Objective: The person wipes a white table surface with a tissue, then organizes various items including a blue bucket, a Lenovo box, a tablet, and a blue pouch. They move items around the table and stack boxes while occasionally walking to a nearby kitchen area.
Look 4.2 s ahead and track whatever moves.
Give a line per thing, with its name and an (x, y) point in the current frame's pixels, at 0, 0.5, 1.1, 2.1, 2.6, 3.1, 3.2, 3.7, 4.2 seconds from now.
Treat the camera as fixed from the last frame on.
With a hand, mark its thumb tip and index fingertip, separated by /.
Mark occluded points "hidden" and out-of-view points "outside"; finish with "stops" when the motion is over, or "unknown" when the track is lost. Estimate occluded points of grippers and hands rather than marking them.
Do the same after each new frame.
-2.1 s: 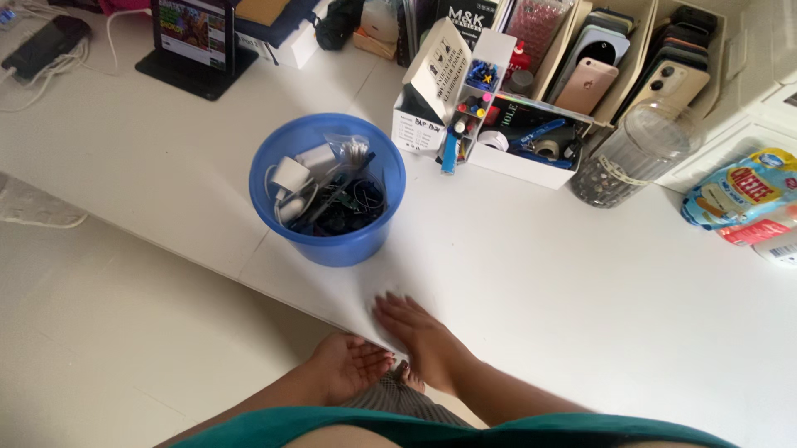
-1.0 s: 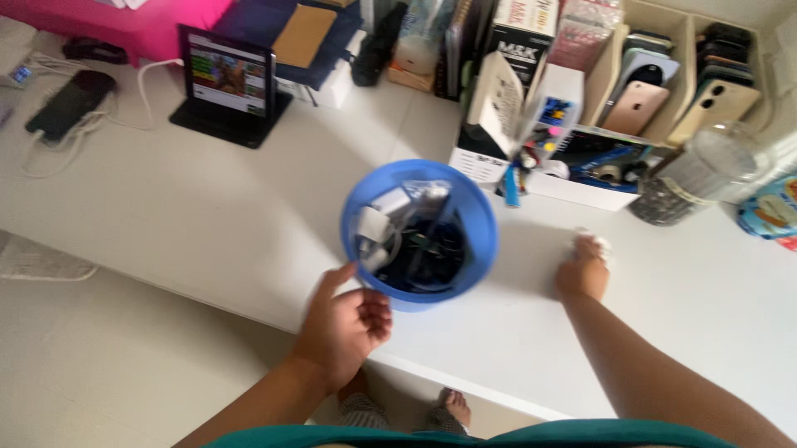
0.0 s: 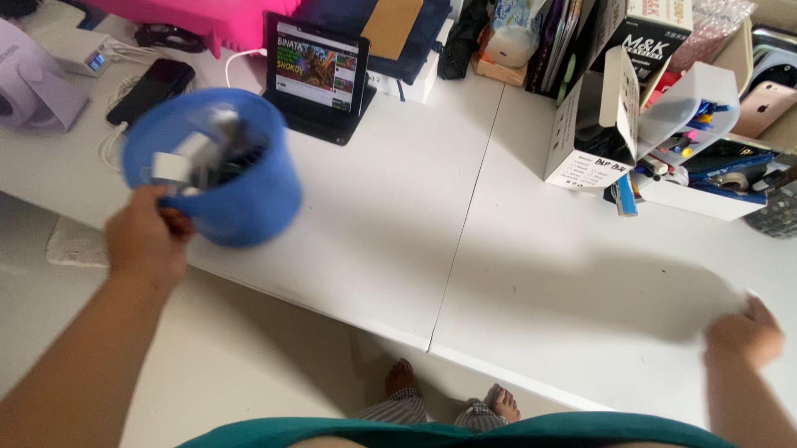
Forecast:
blue plastic bucket of chargers and cables: (214, 164) (264, 203) (264, 203) (264, 203) (264, 203) (264, 203) (108, 116) outside outside
crumpled white tissue: (750, 299) (524, 213) (574, 264) (694, 340) (618, 303) (554, 271) hidden hidden hidden
left hand: (163, 185)/(159, 202) (288, 302)/(290, 314) (476, 375)/(501, 389) (451, 340)/(439, 365) (266, 263)/(272, 301) (110, 166)/(137, 211) (163, 178)/(147, 204) outside outside
right hand: (738, 311)/(747, 298) (527, 237)/(520, 218) (596, 299)/(582, 270) (710, 351)/(707, 321) (501, 331)/(515, 295) (525, 278)/(567, 268) (414, 279)/(425, 251) (416, 193)/(450, 183) (215, 269)/(236, 226)

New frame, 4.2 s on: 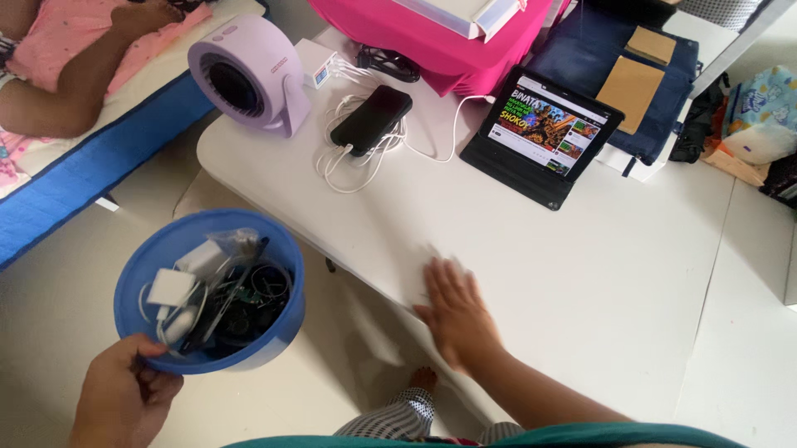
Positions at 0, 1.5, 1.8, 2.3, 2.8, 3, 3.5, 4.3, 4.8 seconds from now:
blue plastic bucket of chargers and cables: (212, 292) (223, 336) (236, 275) (354, 213) (450, 237) (471, 237) hidden hidden hidden
crumpled white tissue: hidden hidden (666, 380) (706, 442) outside outside outside hidden hidden
left hand: (158, 346)/(131, 360) (180, 389)/(160, 403) (181, 332)/(158, 344) (286, 250)/(265, 261) (401, 255)/(383, 259) (413, 238)/(410, 273) outside unknown
right hand: (414, 306)/(431, 264) (507, 361)/(492, 324) (680, 378)/(671, 352) (583, 385)/(585, 344) outside/(605, 428) outside outside unknown

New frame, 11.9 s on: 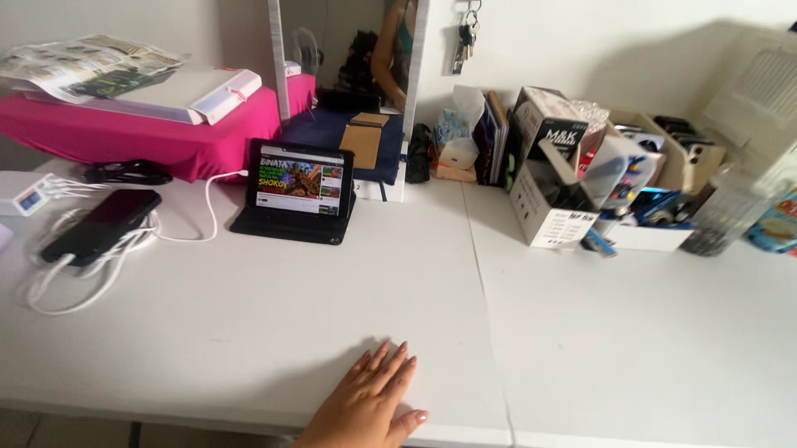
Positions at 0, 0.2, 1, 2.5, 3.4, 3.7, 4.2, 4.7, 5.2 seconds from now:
dark green charcoal oil control sheet packet: (122, 81) (122, 81) (122, 81) (122, 81) (151, 116) (166, 136) (166, 169) (138, 146) (167, 119)
printed assembly instruction sheet: (85, 65) (85, 65) (85, 65) (85, 65) (85, 65) (85, 65) (128, 123) outside (40, 72)
left hand: (418, 414)/(405, 365) outside/(394, 414) (358, 277)/(413, 308) (117, 199)/(136, 224) (159, 122)/(141, 116) (159, 120)/(159, 153) (100, 115)/(83, 123) outside (60, 155)/(89, 131)

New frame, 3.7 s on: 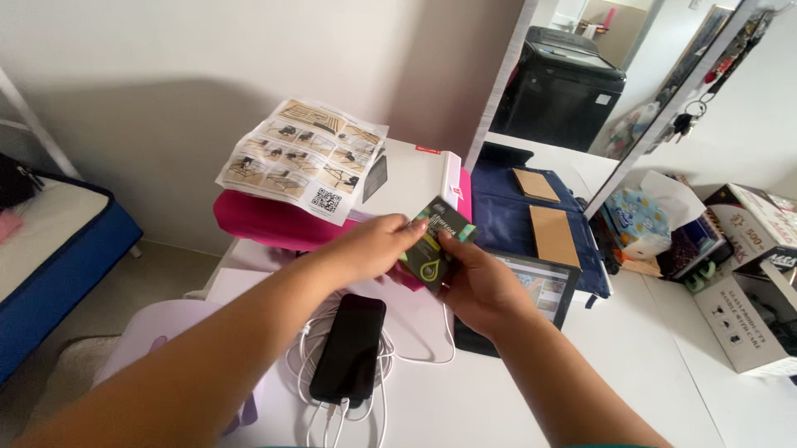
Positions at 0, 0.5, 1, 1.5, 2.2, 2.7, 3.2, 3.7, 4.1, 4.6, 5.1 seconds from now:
dark green charcoal oil control sheet packet: (435, 243) (454, 300) (456, 294) (484, 260) (662, 392) (637, 375) (453, 261) (458, 256) (468, 282) (570, 404) outside
printed assembly instruction sheet: (303, 159) (301, 152) (217, 28) (358, 197) (563, 360) (549, 359) (438, 350) (434, 338) (446, 357) (523, 437) outside
white Lenovo box bundle: (401, 182) (401, 182) (401, 182) (375, 172) (346, 161) (358, 166) (357, 162) (363, 167) (360, 174) (406, 228) (610, 393)
left hand: (408, 208)/(389, 234) (270, 139)/(246, 143) (135, 15)/(125, 8) (387, 312)/(382, 254) (300, 156)/(273, 165) (311, 152)/(279, 169) (311, 151)/(282, 167) (304, 143)/(292, 163) (283, 156)/(294, 162) (321, 234)/(336, 230) (658, 443)/(636, 429)
right hand: (446, 230)/(433, 234) (470, 285)/(455, 288) (472, 281)/(455, 274) (501, 250)/(486, 246) (680, 380)/(656, 377) (649, 361)/(624, 360) (459, 254)/(437, 229) (464, 254)/(453, 219) (479, 282)/(463, 247) (582, 395)/(552, 343) outside

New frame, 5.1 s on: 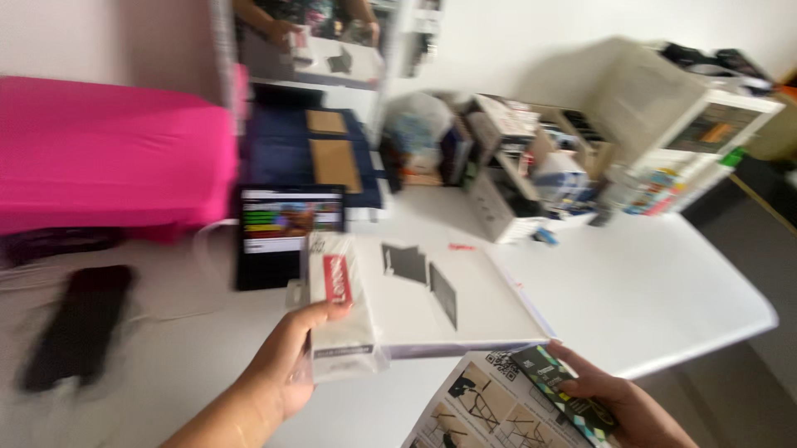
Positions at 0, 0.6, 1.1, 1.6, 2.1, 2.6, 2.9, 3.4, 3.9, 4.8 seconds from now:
dark green charcoal oil control sheet packet: (564, 392) (631, 390) (634, 233) outside (197, 128) (192, 114) (149, 157) (280, 345) (296, 364) (296, 364)
printed assembly instruction sheet: (498, 408) (581, 421) (603, 297) (246, 126) (93, 120) (84, 144) (107, 136) (99, 139) stops
white Lenovo box bundle: (417, 299) (431, 327) (446, 331) (437, 314) (437, 314) (437, 314) (437, 314) (437, 314) (437, 314) (453, 328)
left hand: (341, 306)/(355, 307) (419, 349)/(417, 355) (406, 331)/(357, 320) (201, 247)/(253, 251) outside outside (65, 167)/(24, 137) (186, 166)/(164, 133) (398, 312)/(373, 307) (405, 330)/(373, 324)
right hand: (568, 376)/(546, 352) (631, 377)/(603, 373) (642, 224)/(587, 197) (310, 43)/(296, 47) (208, 122)/(216, 125) (199, 110)/(212, 111) (165, 145)/(173, 157) (276, 341)/(296, 333) (467, 322)/(460, 315) (555, 308)/(549, 307)

